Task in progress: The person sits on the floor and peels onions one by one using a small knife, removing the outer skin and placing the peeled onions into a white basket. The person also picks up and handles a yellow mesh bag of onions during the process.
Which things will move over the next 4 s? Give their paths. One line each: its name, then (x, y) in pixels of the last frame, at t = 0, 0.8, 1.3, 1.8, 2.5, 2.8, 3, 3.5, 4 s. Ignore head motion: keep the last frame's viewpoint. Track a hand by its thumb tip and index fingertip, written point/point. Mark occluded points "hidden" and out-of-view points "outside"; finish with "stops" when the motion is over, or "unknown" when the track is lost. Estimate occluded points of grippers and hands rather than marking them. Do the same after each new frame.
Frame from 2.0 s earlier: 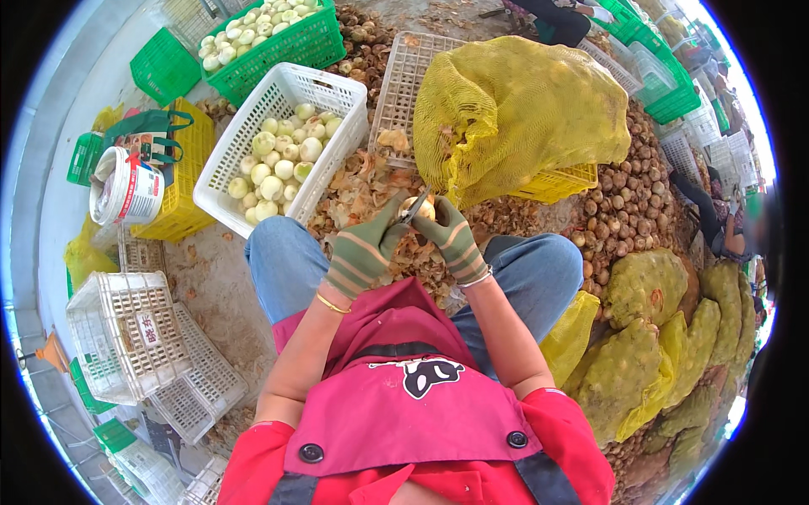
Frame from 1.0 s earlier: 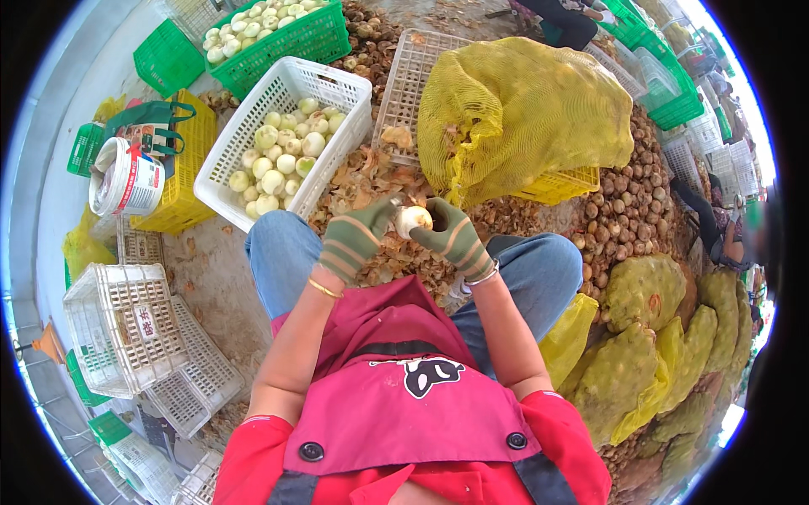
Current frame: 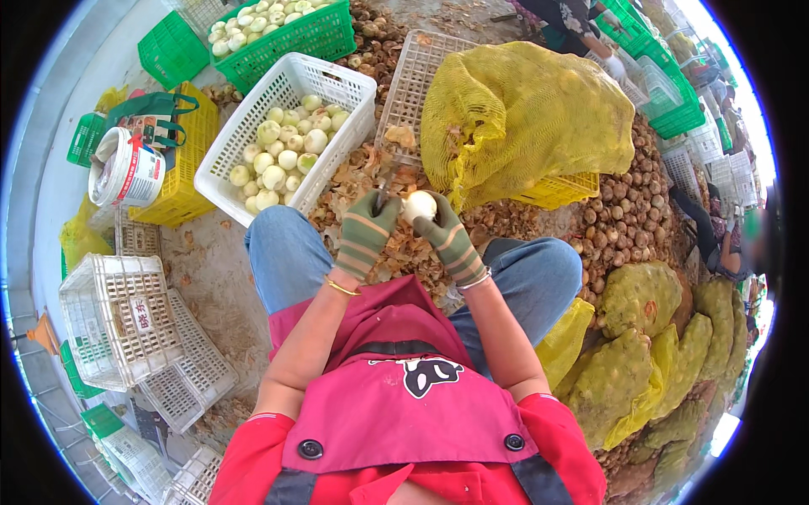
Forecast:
small knife with wooden handle: (382, 197) (418, 214) (406, 207) (389, 203) (385, 192) (397, 215) (394, 211) (384, 202) (386, 246)
small onion: (420, 207) (435, 202) (425, 211) (426, 212) (422, 216) (412, 228) (413, 227) (419, 216) (328, 123)
left hand: (393, 201)/(394, 209) (408, 232)/(405, 206) (401, 217)/(402, 206) (382, 215)/(377, 189) (388, 207)/(385, 190) (407, 227)/(400, 211) (399, 221)/(398, 210) (387, 216)/(383, 209) (390, 260)/(382, 250)
right hand: (419, 212)/(419, 192) (435, 202)/(424, 198) (429, 207)/(415, 209) (420, 219)/(413, 207) (412, 222)/(418, 203) (404, 236)/(411, 216) (405, 238)/(409, 214) (407, 220)/(421, 197) (401, 154)/(402, 137)

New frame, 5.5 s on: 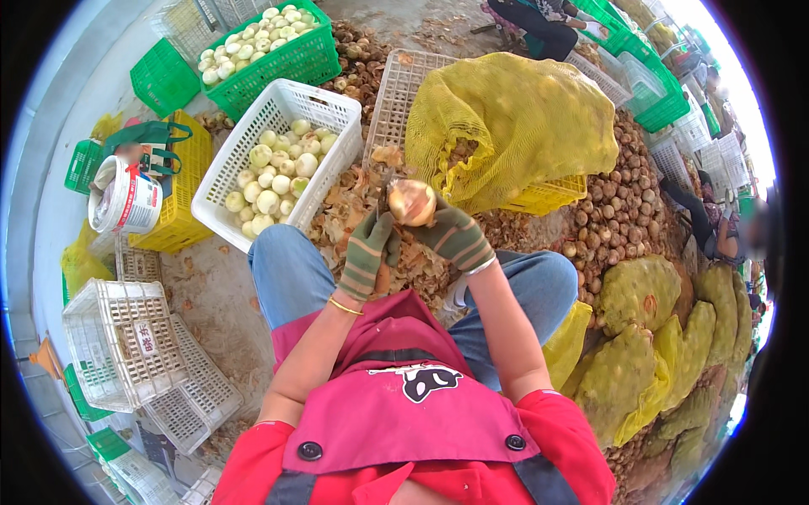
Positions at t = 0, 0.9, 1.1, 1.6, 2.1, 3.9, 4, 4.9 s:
small knife with wooden handle: (383, 206) (410, 243) (410, 243) (401, 227) (402, 231) (371, 270) (370, 270) (405, 239)
large onion: (412, 202) (425, 233) (422, 236) (416, 237) (416, 240) (398, 235) (397, 233) (422, 227)
left hand: (392, 220)/(394, 219) (402, 260)/(397, 224) (401, 255)/(395, 225) (391, 238)/(394, 233) (393, 247)/(396, 224) (371, 231)/(378, 242) (374, 230)/(381, 241) (398, 257)/(390, 229)
right hand: (439, 209)/(412, 183) (416, 249)/(415, 215) (415, 256)/(411, 220) (407, 242)/(414, 222) (404, 253)/(413, 222) (408, 250)/(404, 212) (409, 244)/(406, 210) (425, 225)/(419, 212)

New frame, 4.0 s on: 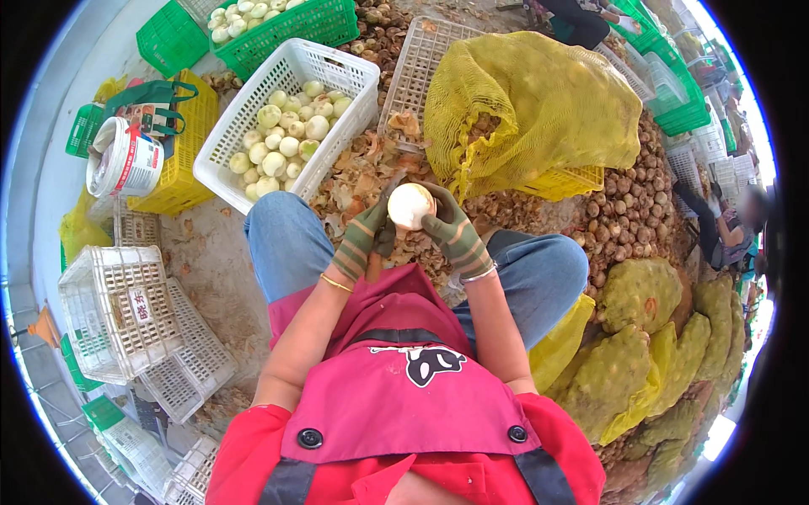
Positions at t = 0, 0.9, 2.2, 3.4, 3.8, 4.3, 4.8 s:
small knife with wooden handle: (379, 242) (419, 213) (409, 206) (381, 191) (415, 201) (417, 214) (382, 200)
large onion: (411, 206) (437, 201) (423, 215) (422, 210) (431, 207) (426, 205) (416, 209)
left hand: (387, 201)/(392, 213) (409, 231)/(403, 201) (405, 211)/(408, 194) (386, 205)/(375, 178) (410, 221)/(406, 192) (410, 229)/(403, 191) (388, 204)/(384, 189)
right hand: (424, 219)/(422, 182) (442, 200)/(435, 185) (427, 215)/(416, 197) (424, 222)/(420, 193) (423, 216)/(430, 193) (434, 212)/(421, 184) (421, 224)/(417, 191)

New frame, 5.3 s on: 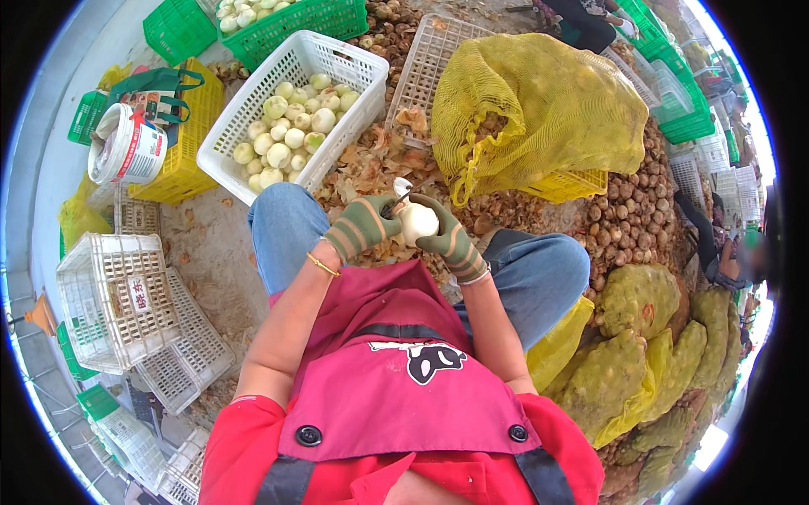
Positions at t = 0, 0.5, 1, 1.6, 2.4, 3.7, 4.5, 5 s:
small knife with wooden handle: (397, 205) (397, 201) (387, 201) (408, 192) (362, 191) (387, 228) (397, 230) (391, 215)
large onion: (418, 223) (424, 220) (419, 225) (436, 214) (446, 223) hidden hidden hidden
left hand: (401, 215)/(395, 214) (401, 215)/(394, 208) (391, 217)/(389, 213) (421, 215)/(410, 212) (370, 194)/(362, 185) (396, 234)/(397, 239) (406, 235)/(405, 242) (396, 227)/(397, 228)
right hand: (419, 242)/(410, 197) (413, 221)/(422, 199) (425, 218)/(418, 201) (441, 220)/(432, 194) (462, 219)/(438, 192) (530, 169)/(535, 154) (531, 143)/(519, 148) (483, 123)/(480, 120)

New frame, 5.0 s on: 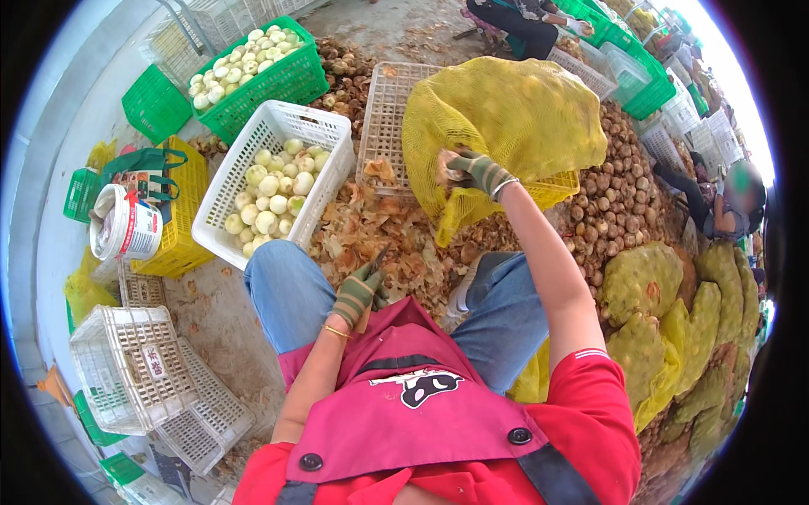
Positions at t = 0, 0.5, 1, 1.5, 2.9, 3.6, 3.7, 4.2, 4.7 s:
small knife with wooden handle: (378, 260) (397, 222) (390, 224) (409, 233) (412, 234) (383, 226) (372, 220) (407, 232) (373, 225)
small onion: (453, 165) (421, 215) (418, 223) (417, 224) (415, 230) (415, 235) (415, 235) (422, 225) (414, 232)
left hand: (384, 270)/(386, 271) (412, 229)/(402, 200) (406, 236)/(396, 210) (402, 253)/(392, 221) (399, 242)/(400, 214) (397, 226)/(392, 231) (386, 220)/(380, 227) (402, 250)/(392, 224) (376, 239)/(369, 216)
right hand: (447, 157)/(445, 154) (425, 221)/(420, 206) (438, 208)/(422, 205) (424, 226)/(416, 211) (409, 242)/(410, 212) (401, 244)/(411, 217) (413, 235)/(413, 215) (421, 226)/(417, 216) (412, 235)/(407, 223)

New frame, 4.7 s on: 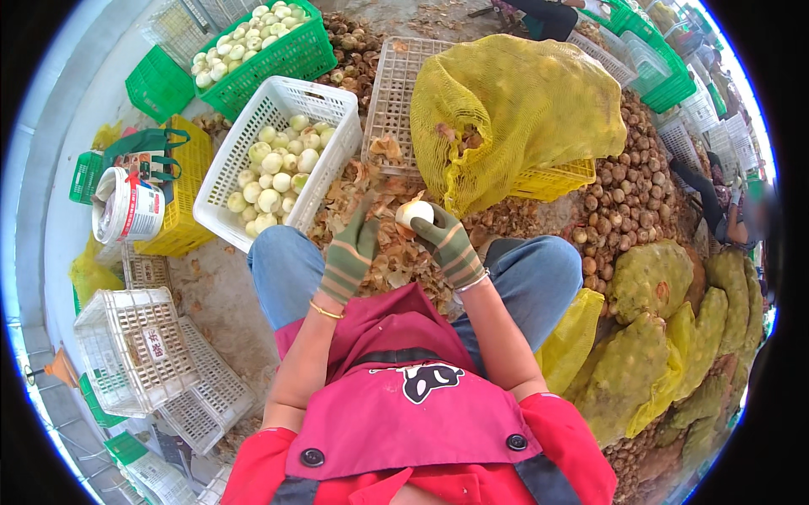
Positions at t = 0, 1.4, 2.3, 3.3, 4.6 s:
small knife with wooden handle: (373, 208) (376, 250) (193, 162) (184, 199) (183, 213)
small onion: (416, 216) (394, 220) hidden hidden hidden
left hand: (376, 223)/(369, 198) (378, 213)/(397, 226) (179, 138)/(192, 157) (179, 186)/(182, 180) (169, 194)/(165, 195)
right hand: (414, 219)/(409, 206) (410, 230)/(406, 219) (357, 168)/(360, 161) (317, 135)/(322, 128) (332, 218)/(332, 215)

